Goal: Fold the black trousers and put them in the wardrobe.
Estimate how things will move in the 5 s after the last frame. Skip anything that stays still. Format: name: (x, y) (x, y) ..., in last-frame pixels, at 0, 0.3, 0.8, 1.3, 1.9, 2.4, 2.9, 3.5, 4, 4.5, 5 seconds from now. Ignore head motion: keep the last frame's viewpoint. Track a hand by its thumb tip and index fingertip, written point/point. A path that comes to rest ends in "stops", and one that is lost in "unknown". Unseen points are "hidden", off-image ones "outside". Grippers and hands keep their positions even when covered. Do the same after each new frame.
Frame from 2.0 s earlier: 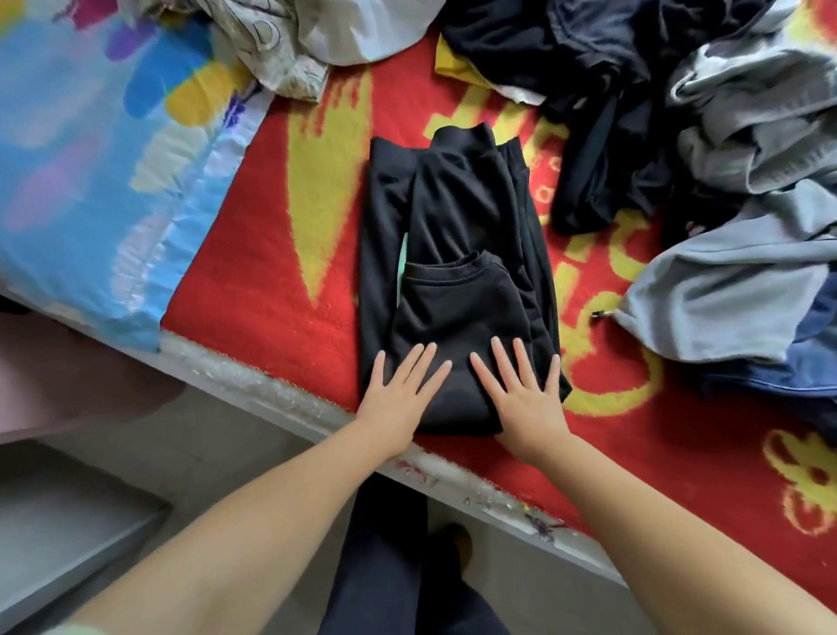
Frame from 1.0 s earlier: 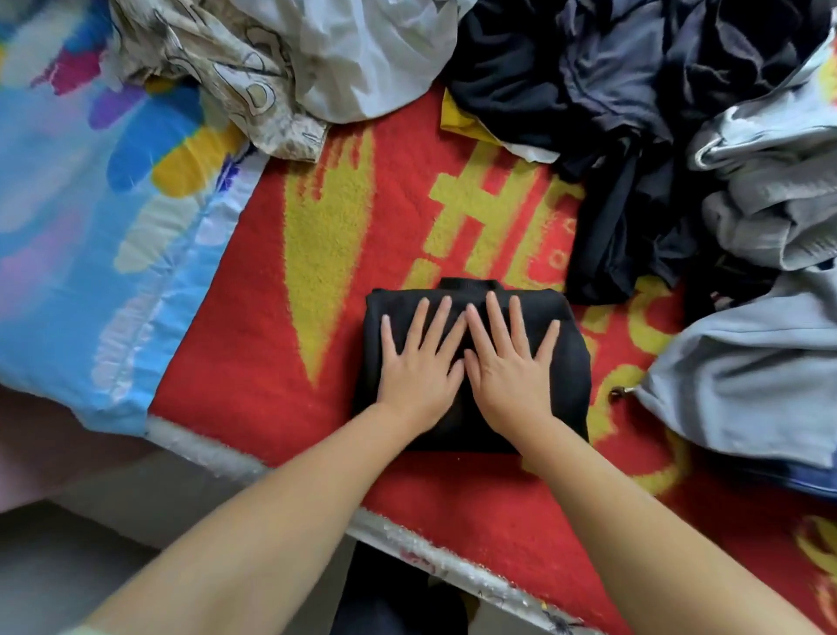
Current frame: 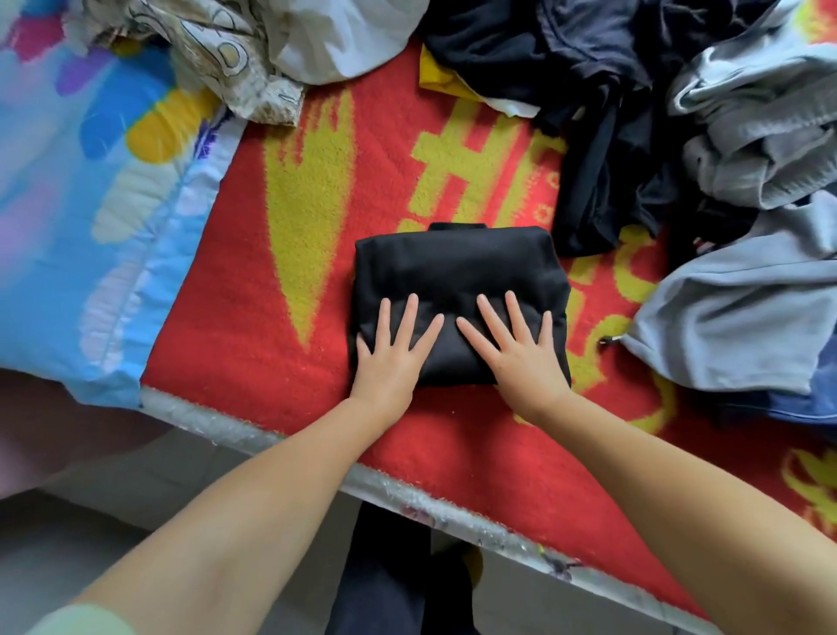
black trousers: (458, 304) (452, 308) outside outside outside outside outside outside outside stops
left hand: (398, 371)/(435, 310) (377, 359)/(422, 299) outside/(321, 590) outside outside outside outside outside outside outside outside
right hand: (509, 380)/(467, 316) (516, 349)/(463, 299) (495, 631)/(387, 586) outside outside outside outside (11, 577)/outside outside outside outside

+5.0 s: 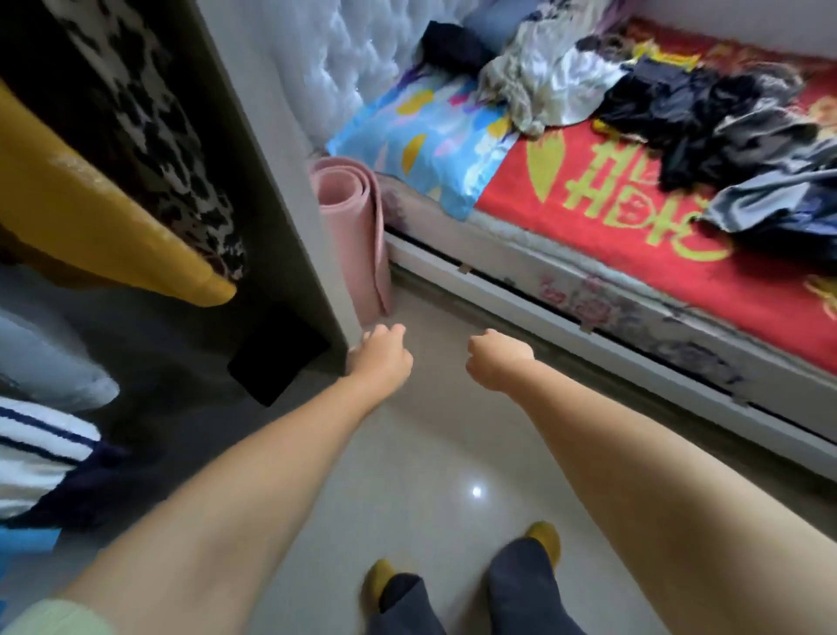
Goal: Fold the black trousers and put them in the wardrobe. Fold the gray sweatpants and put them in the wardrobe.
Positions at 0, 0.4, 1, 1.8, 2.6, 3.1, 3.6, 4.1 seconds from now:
gray sweatpants: (772, 160) (772, 160) (772, 160) (772, 160) (791, 152) (757, 133) (741, 125) (752, 129)
left hand: (397, 345)/(397, 330) (652, 323)/(643, 311) (740, 219)/(731, 214) (801, 181)/(795, 179) (774, 186)/(768, 189) (736, 139)/(739, 142) (763, 132)/(762, 141) (704, 74)/(705, 118)
right hand: (479, 354)/(476, 355) (759, 376)/(761, 388) outside/(823, 297) outside outside (763, 168)/(786, 164) (761, 130)/(738, 144) (796, 106)/(802, 100)

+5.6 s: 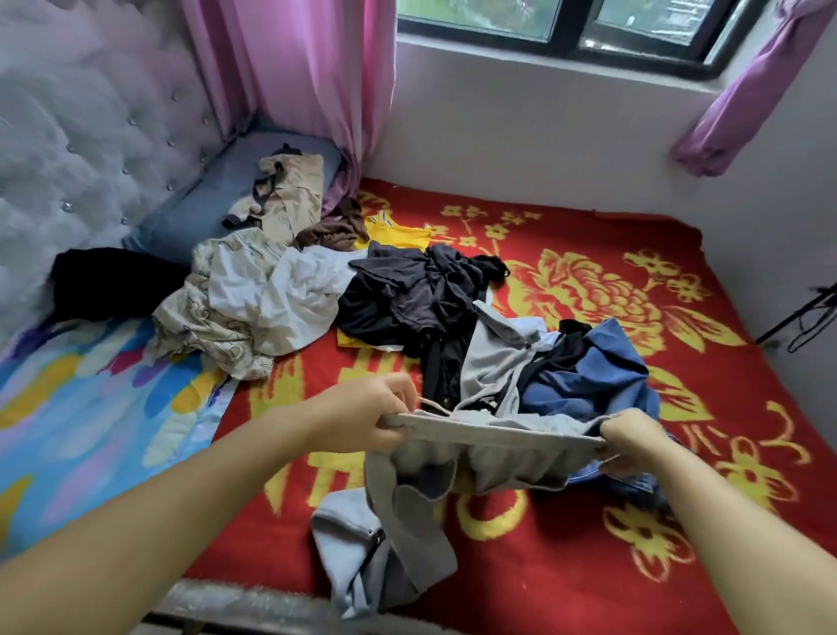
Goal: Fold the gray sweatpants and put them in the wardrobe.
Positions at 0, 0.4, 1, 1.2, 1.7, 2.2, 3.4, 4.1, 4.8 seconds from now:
gray sweatpants: (445, 465) (396, 430) (284, 229) (388, 394) (391, 444) (386, 446) (392, 455) (346, 422) (320, 407)
left hand: (403, 433)/(392, 441) (295, 391)/(290, 394) (390, 296)/(394, 287) (522, 490)/(517, 469) (434, 481)/(436, 477) (411, 437)/(412, 411) (438, 567)/(449, 537) (151, 533)/(199, 490) (140, 473)/(162, 468)
right hand: (612, 439)/(601, 447) (505, 302)/(482, 310) (482, 92)/(473, 76) (544, 316)/(536, 319) (538, 460)/(529, 459) (501, 414)/(506, 413) (535, 571)/(524, 547) (252, 478)/(250, 481) (250, 413)/(252, 412)

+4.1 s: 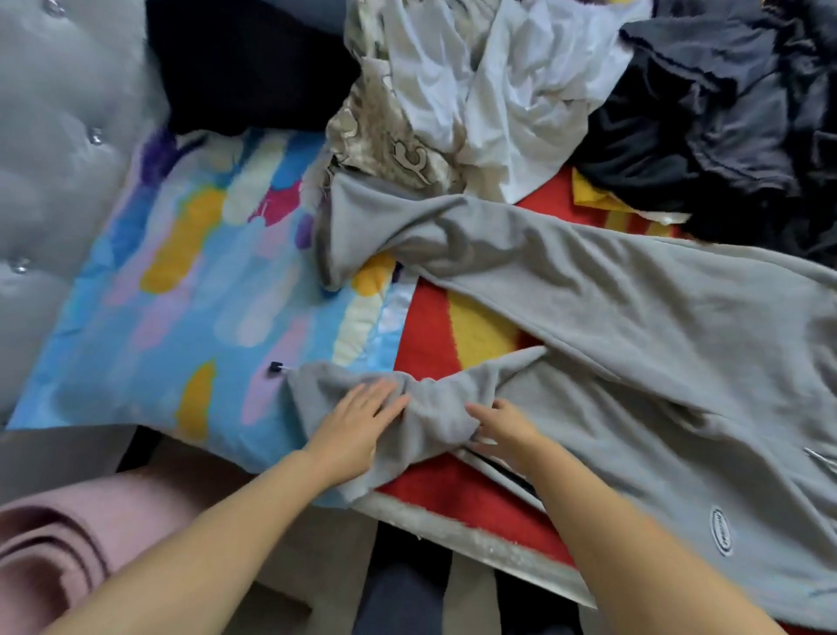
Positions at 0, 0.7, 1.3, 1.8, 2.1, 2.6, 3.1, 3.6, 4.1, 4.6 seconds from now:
gray sweatpants: (641, 373) (602, 344) (563, 345) (561, 330) (577, 346) (556, 334) (569, 347) (603, 373) (608, 326) (612, 302)
left hand: (353, 454)/(397, 406) (330, 382)/(350, 373) (337, 257)/(322, 259) (313, 141)/(309, 147) (334, 254)/(329, 267) (326, 134)/(325, 134) (300, 226)/(285, 223) (289, 453)/(332, 378) (280, 297)/(293, 307) (378, 209)/(385, 145)
right hand: (466, 407)/(463, 411) (458, 315)/(454, 307) (441, 271)/(431, 260) (439, 303)/(436, 304) (457, 301)/(461, 299) (479, 315)/(474, 292) (483, 359)/(466, 319) (506, 517)/(506, 438) (597, 389)/(563, 383) (551, 289)/(554, 249)

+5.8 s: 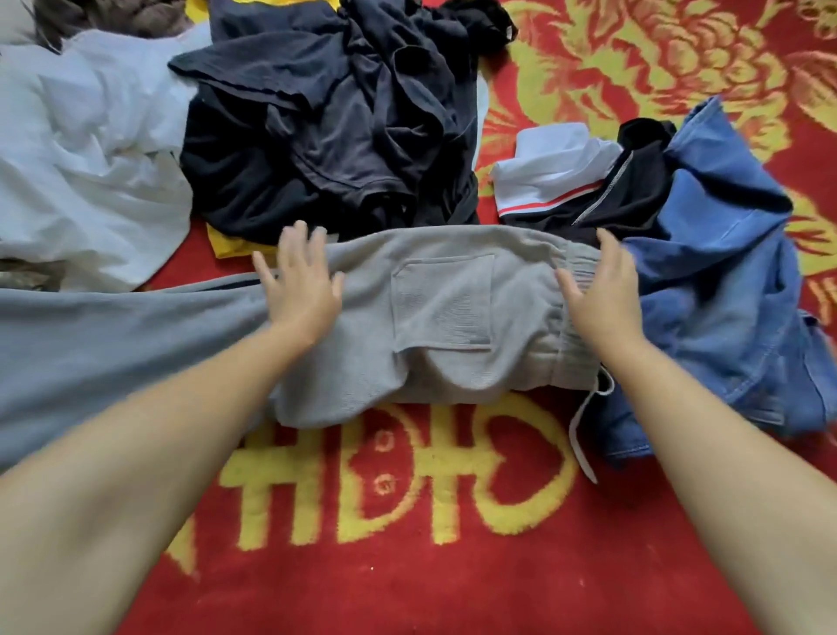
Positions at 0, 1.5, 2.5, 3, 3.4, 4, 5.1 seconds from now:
gray sweatpants: (327, 334) (386, 392) (215, 393) (220, 427) (338, 406) (413, 403) (505, 391)
left hand: (335, 273)/(314, 229) (119, 343)/(134, 332) outside outside (245, 473)/(253, 404) (184, 367)/(187, 368) (421, 321)/(408, 293)
right hand: (557, 273)/(596, 236) (378, 332)/(377, 321) (91, 355)/(99, 303) (5, 455)/(65, 410) (245, 366)/(250, 348) (236, 493)/(261, 429) (470, 479)/(443, 439)

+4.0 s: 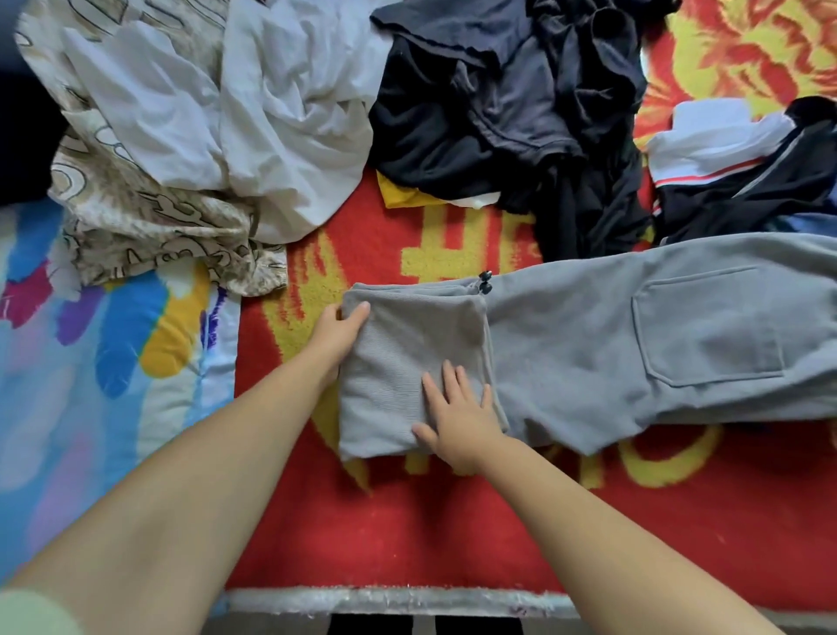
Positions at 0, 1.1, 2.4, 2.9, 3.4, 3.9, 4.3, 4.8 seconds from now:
gray sweatpants: (588, 354) (712, 344) (507, 381) (579, 382) (554, 376) (557, 384) (564, 387) (546, 360)
left hand: (368, 303)/(358, 306) (636, 271)/(616, 246) (439, 356)/(426, 338) (582, 361)/(560, 319) (554, 344)/(540, 297) (513, 404)/(471, 387) (497, 425)/(461, 380) (514, 431)/(528, 385)
right hand: (413, 420)/(426, 368) (659, 424)/(639, 385) (459, 341)/(446, 325) (620, 358)/(620, 309) (581, 339)/(589, 301) (473, 287)/(489, 284) (538, 339)/(520, 295) (602, 429)/(573, 392)

